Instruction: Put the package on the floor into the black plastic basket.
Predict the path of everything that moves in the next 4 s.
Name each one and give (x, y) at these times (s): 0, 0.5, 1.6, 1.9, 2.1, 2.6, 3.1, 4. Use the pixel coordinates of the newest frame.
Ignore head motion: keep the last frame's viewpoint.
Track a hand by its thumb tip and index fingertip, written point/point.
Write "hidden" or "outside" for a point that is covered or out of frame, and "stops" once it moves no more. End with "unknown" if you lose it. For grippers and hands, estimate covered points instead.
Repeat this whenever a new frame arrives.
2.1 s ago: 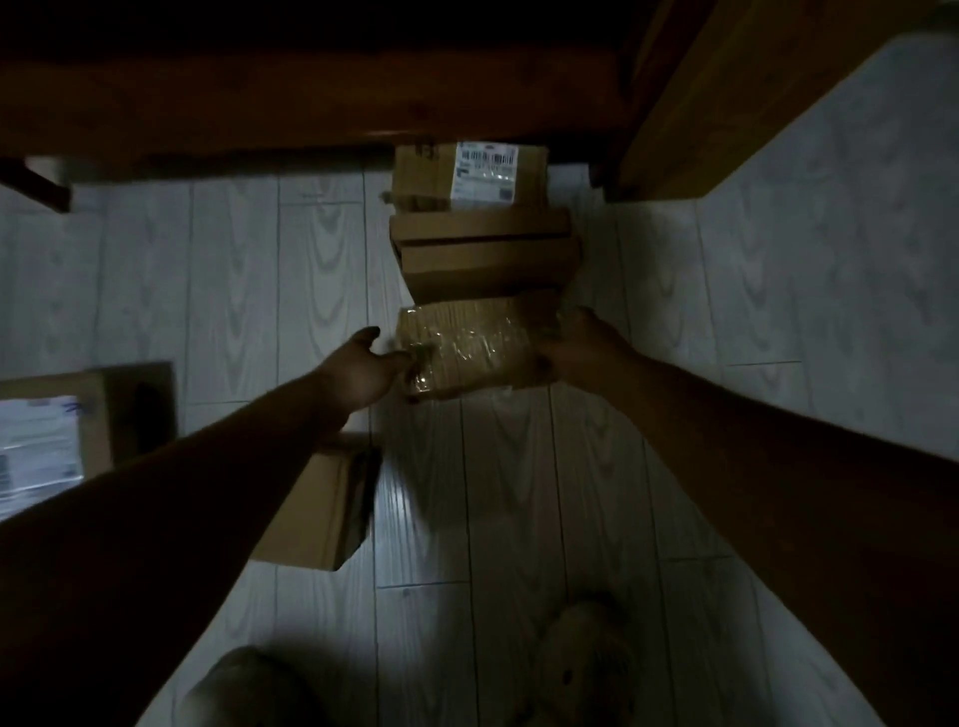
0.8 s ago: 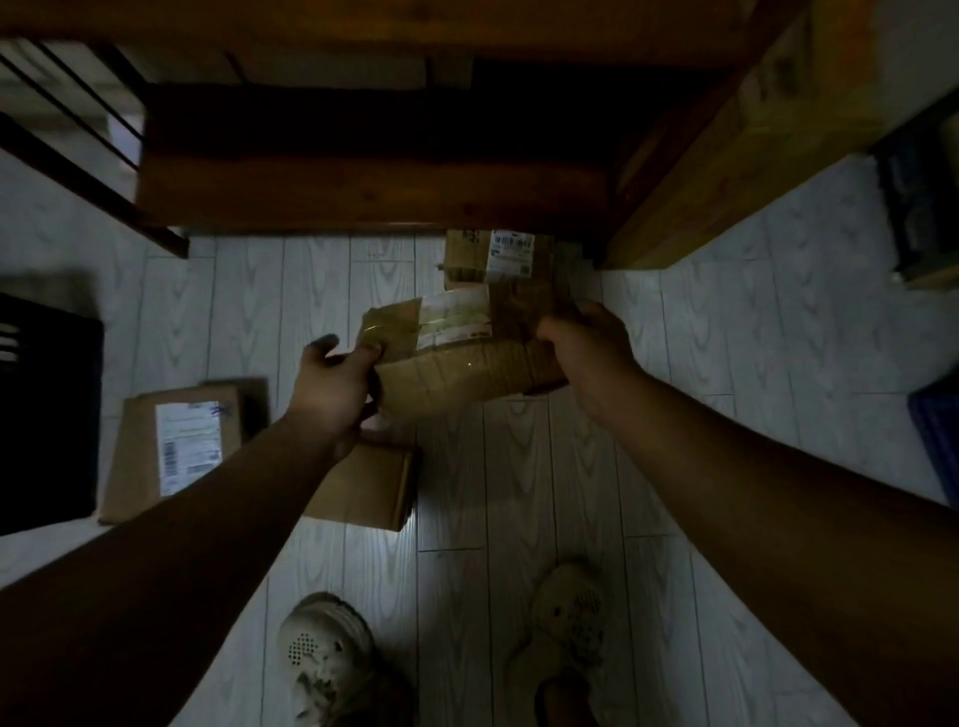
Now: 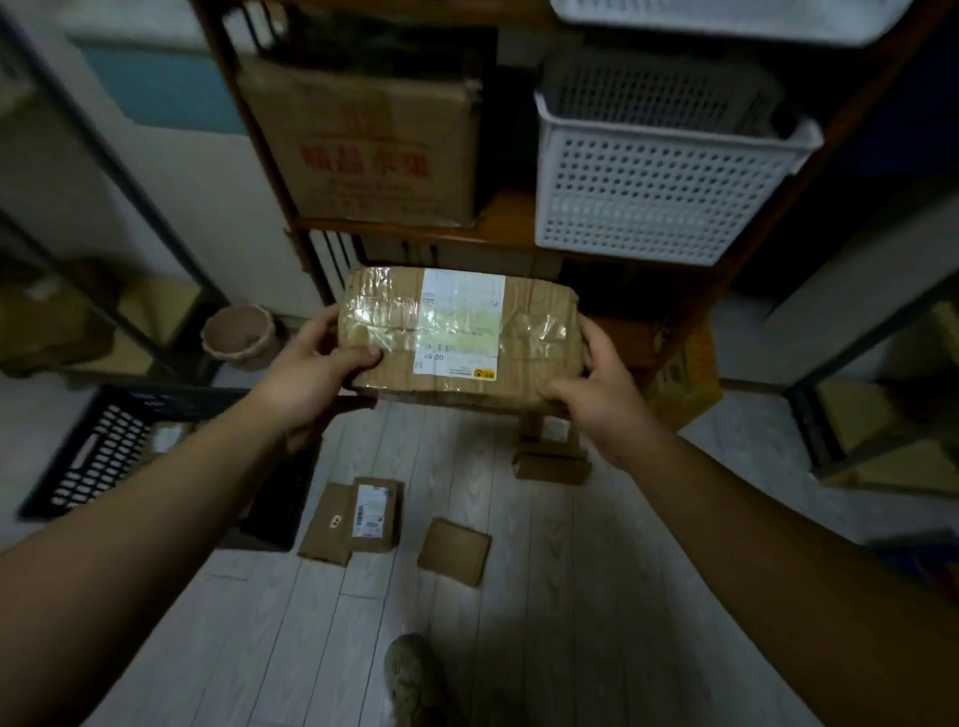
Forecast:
tape-wrapped cardboard package: (460, 337) (44, 274) outside outside outside (193, 410) (226, 430) (233, 429)
left hand: (375, 349)/(358, 304) outside outside outside outside (169, 410)/(171, 391) (208, 435)/(206, 421) (217, 427)/(221, 407)
right hand: (539, 391)/(562, 311) (253, 323)/(281, 173) outside/(9, 219) outside/(49, 250) (44, 327)/(99, 301) (222, 411)/(240, 392) (254, 443)/(266, 421) (234, 445)/(251, 414)

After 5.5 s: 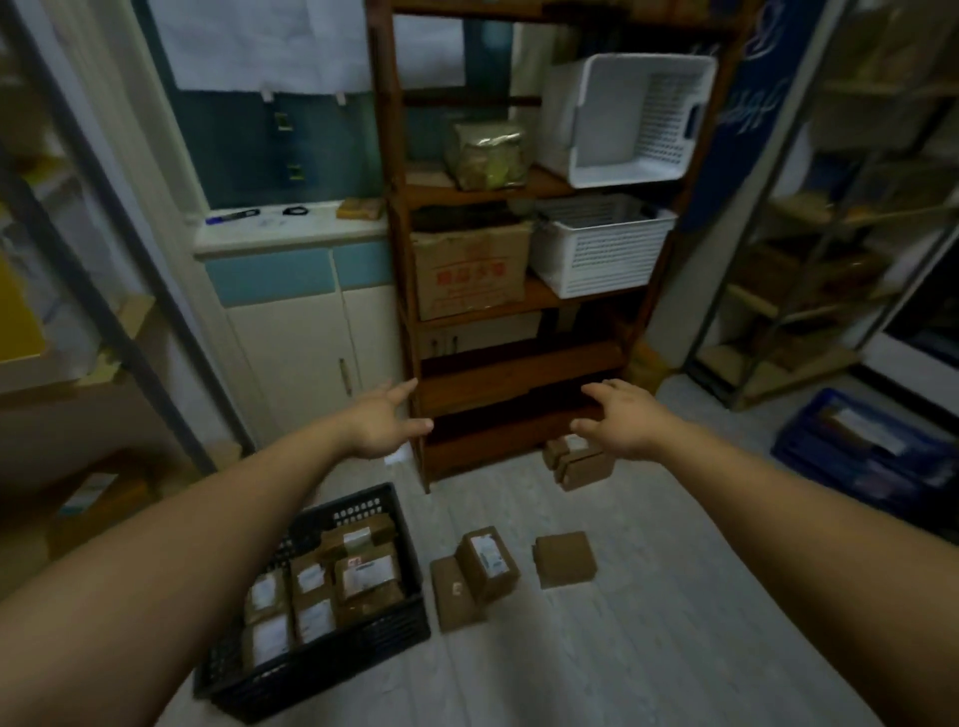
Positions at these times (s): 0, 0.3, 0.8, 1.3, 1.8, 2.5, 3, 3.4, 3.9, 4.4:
flat cardboard box with red-stamped label: (589, 471) (589, 471) (589, 471) (589, 471) (589, 471) (585, 479) (592, 481) (602, 412) (611, 341) (443, 365)
left hand: (431, 419)/(412, 376) (609, 417)/(582, 379) (610, 382)/(586, 361) (613, 369)/(589, 360) (602, 437)/(584, 430) (575, 461)/(579, 470) (588, 478)/(569, 477) (603, 413)/(578, 390) (627, 350)/(592, 317) (446, 406)/(388, 356)
right hand: (565, 416)/(584, 380) (759, 427)/(768, 393) (720, 383)/(727, 366) (687, 356)/(686, 348) (640, 424)/(636, 420) (606, 452)/(612, 455) (618, 456)/(617, 457) (649, 404)/(638, 389) (678, 332)/(660, 309) (531, 357)/(508, 328)

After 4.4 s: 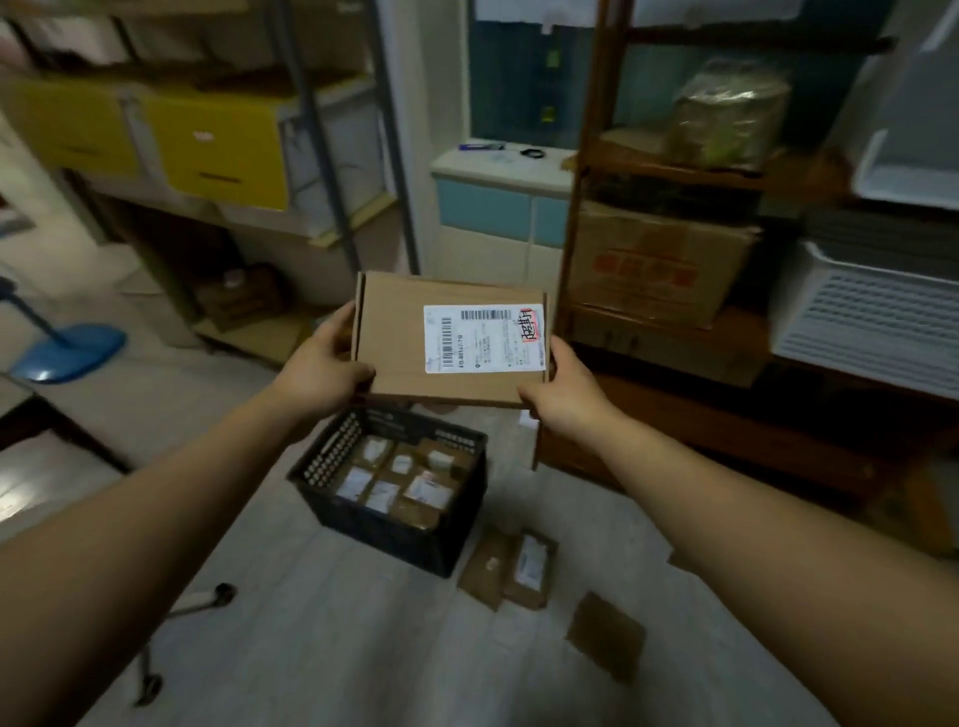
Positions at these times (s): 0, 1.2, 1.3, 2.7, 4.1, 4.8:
flat cardboard box with red-stamped label: (451, 339) (352, 293) (346, 296) (373, 435) (385, 452) (385, 452)
left hand: (371, 371)/(352, 297) (306, 270)/(318, 252) (305, 268)/(311, 261) (356, 452)/(358, 425) (313, 401)/(318, 386) (221, 370)/(245, 340)
right hand: (518, 378)/(523, 333) (363, 312)/(409, 289) (353, 315)/(398, 299) (374, 452)/(393, 428) (368, 417)/(386, 407) (307, 416)/(353, 400)

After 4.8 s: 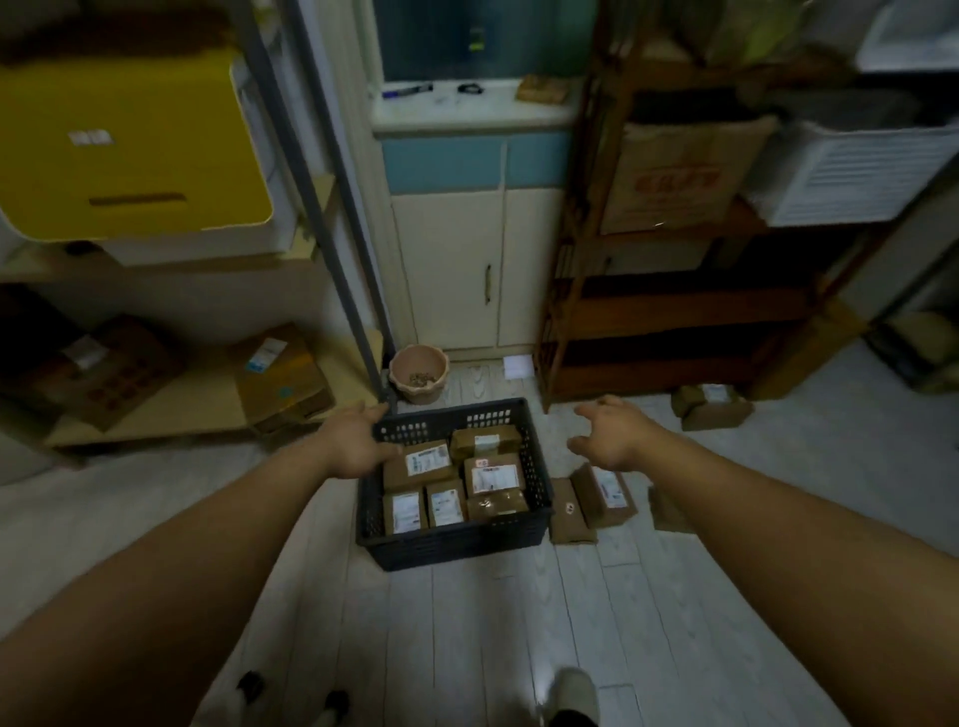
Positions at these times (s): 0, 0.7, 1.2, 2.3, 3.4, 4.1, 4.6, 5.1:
flat cardboard box with label and handwriting: (718, 415) (718, 415) (718, 415) (718, 415) (715, 424) (726, 393) (815, 314) (843, 267)
left hand: (408, 441)/(388, 396) (918, 409)/(878, 343) (908, 343)/(872, 305) (823, 369)/(783, 354) (711, 415)/(704, 418) (728, 403)/(708, 389) (836, 314)/(806, 298) (912, 295)/(850, 263)
right hand: (564, 439)/(577, 402) outside outside (890, 360)/(884, 354) (754, 413)/(752, 414) (773, 390)/(771, 366) (900, 304)/(889, 272) outside/(946, 208)

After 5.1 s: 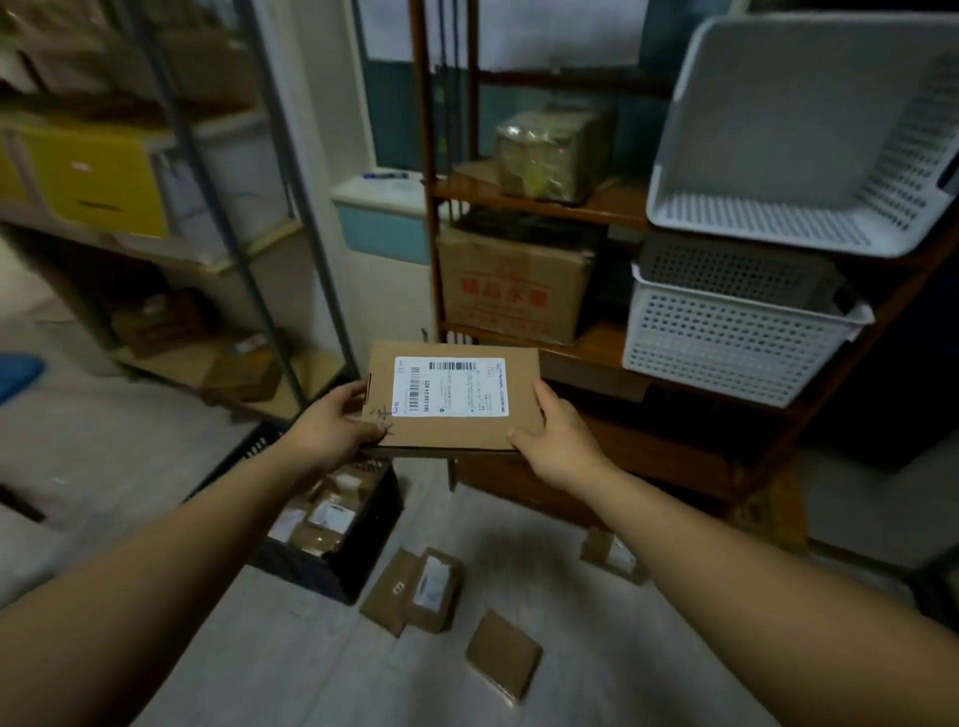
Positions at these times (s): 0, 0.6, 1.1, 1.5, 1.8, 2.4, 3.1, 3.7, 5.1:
flat cardboard box with label and handwriting: (453, 397) (181, 359) (175, 319) (193, 325) (213, 373) (276, 461) (268, 492) (255, 503) (274, 469)
left hand: (385, 428)/(366, 379) (98, 400)/(88, 334) (113, 337)/(104, 303) (138, 327)/(149, 309) (165, 368)/(177, 349) (244, 466)/(246, 444) (257, 478)/(261, 451) (242, 502)/(256, 491) (256, 452)/(250, 433)
right hand: (511, 426)/(533, 367) (199, 388)/(232, 342) (188, 336)/(212, 311) (185, 342)/(211, 321) (201, 392)/(238, 373) (273, 483)/(303, 457) (259, 500)/(284, 476) (244, 513)/(268, 492) (279, 475)/(292, 455)

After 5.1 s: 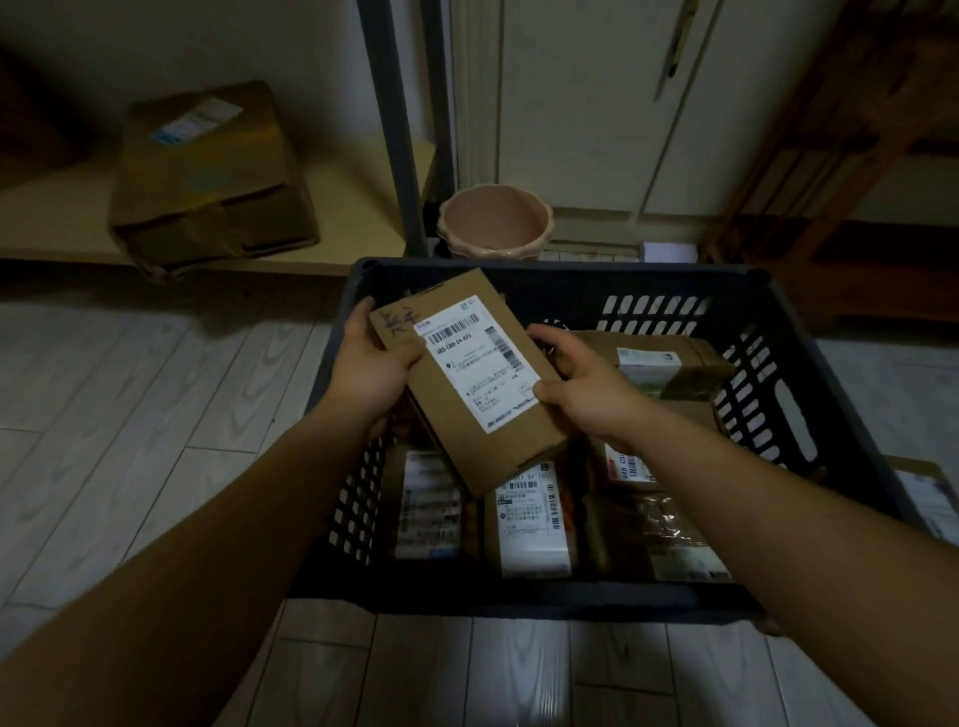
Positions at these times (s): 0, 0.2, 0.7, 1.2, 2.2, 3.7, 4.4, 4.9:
flat cardboard box with label and handwriting: (474, 378) (472, 327) (469, 368) (470, 380) (477, 377) (477, 377) (477, 377) hidden
left hand: (422, 338)/(364, 293) (413, 319)/(364, 301) (446, 419)/(412, 360) (430, 438)/(434, 373) (482, 416)/(454, 340) unknown
right hand: (527, 384)/(529, 321) (527, 348)/(585, 294) (519, 412)/(511, 359) (521, 426)/(503, 381) (602, 404)/(632, 326) unknown

